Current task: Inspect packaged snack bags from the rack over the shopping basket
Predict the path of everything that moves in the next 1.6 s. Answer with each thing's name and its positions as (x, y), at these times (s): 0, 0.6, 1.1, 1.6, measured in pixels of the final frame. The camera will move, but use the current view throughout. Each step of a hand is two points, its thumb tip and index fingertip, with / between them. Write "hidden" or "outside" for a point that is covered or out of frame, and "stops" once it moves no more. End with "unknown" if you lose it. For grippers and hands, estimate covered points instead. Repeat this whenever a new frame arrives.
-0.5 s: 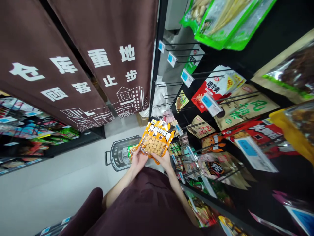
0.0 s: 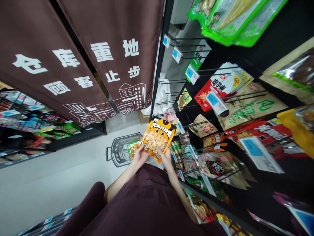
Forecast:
left hand: (145, 144)/(147, 139) (147, 145)/(147, 139) (148, 147)/(148, 141) (148, 149)/(148, 146)

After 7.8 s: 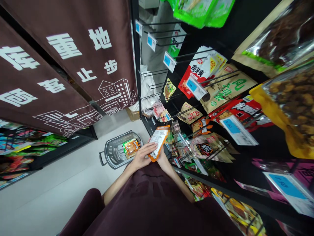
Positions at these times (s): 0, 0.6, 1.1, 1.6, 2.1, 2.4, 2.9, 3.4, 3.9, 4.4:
orange snack bag: (158, 141) (148, 139) (136, 140) (127, 141) (151, 140) (165, 141) (174, 142) (176, 143) (178, 142) (180, 143)
left hand: (154, 156)/(158, 148) (138, 143)/(138, 140) (121, 143)/(124, 141) (115, 146)/(114, 146) (136, 143)/(138, 139) (158, 146)/(162, 135) (172, 150)/(179, 141) (171, 150)/(180, 142) (174, 150)/(182, 143) (175, 149)/(184, 143)

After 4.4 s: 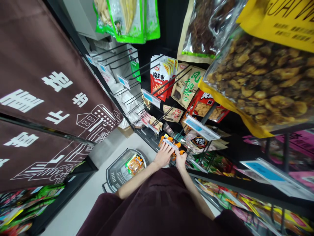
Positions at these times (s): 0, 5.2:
left hand: (170, 157)/(176, 147) (134, 169)/(134, 169)
right hand: (175, 147)/(175, 148) (152, 191)/(154, 179)

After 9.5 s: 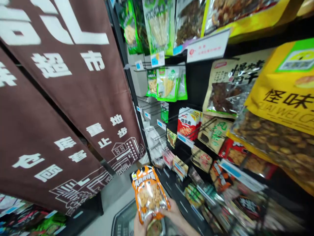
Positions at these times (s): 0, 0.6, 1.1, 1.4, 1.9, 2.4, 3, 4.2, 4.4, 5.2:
left hand: (149, 203)/(147, 200) (154, 221)/(149, 215) (154, 222)/(149, 216) (154, 220)/(149, 215) (155, 217)/(149, 212) (156, 223)/(147, 216) (156, 225)/(147, 216) (155, 220)/(147, 213) (155, 220)/(146, 212) (151, 220)/(143, 212)
right hand: (159, 213)/(159, 202) (160, 218)/(160, 206) (160, 218)/(161, 207) (160, 215)/(160, 205) (162, 213)/(163, 204) (161, 219)/(162, 207) (162, 221)/(163, 212) (163, 216)/(162, 210) (163, 214)/(163, 212) (159, 214)/(161, 219)

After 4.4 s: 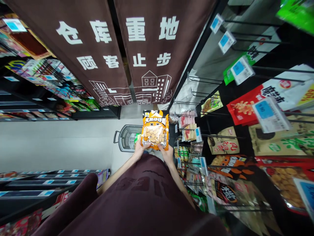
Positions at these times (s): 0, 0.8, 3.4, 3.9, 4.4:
orange snack bag: (156, 130) (153, 129) (149, 126) (147, 125) (154, 125)
left hand: (151, 143)/(147, 136) (148, 142)/(145, 134) (142, 141)/(138, 132) (142, 139)/(138, 131) (146, 140)/(143, 130)

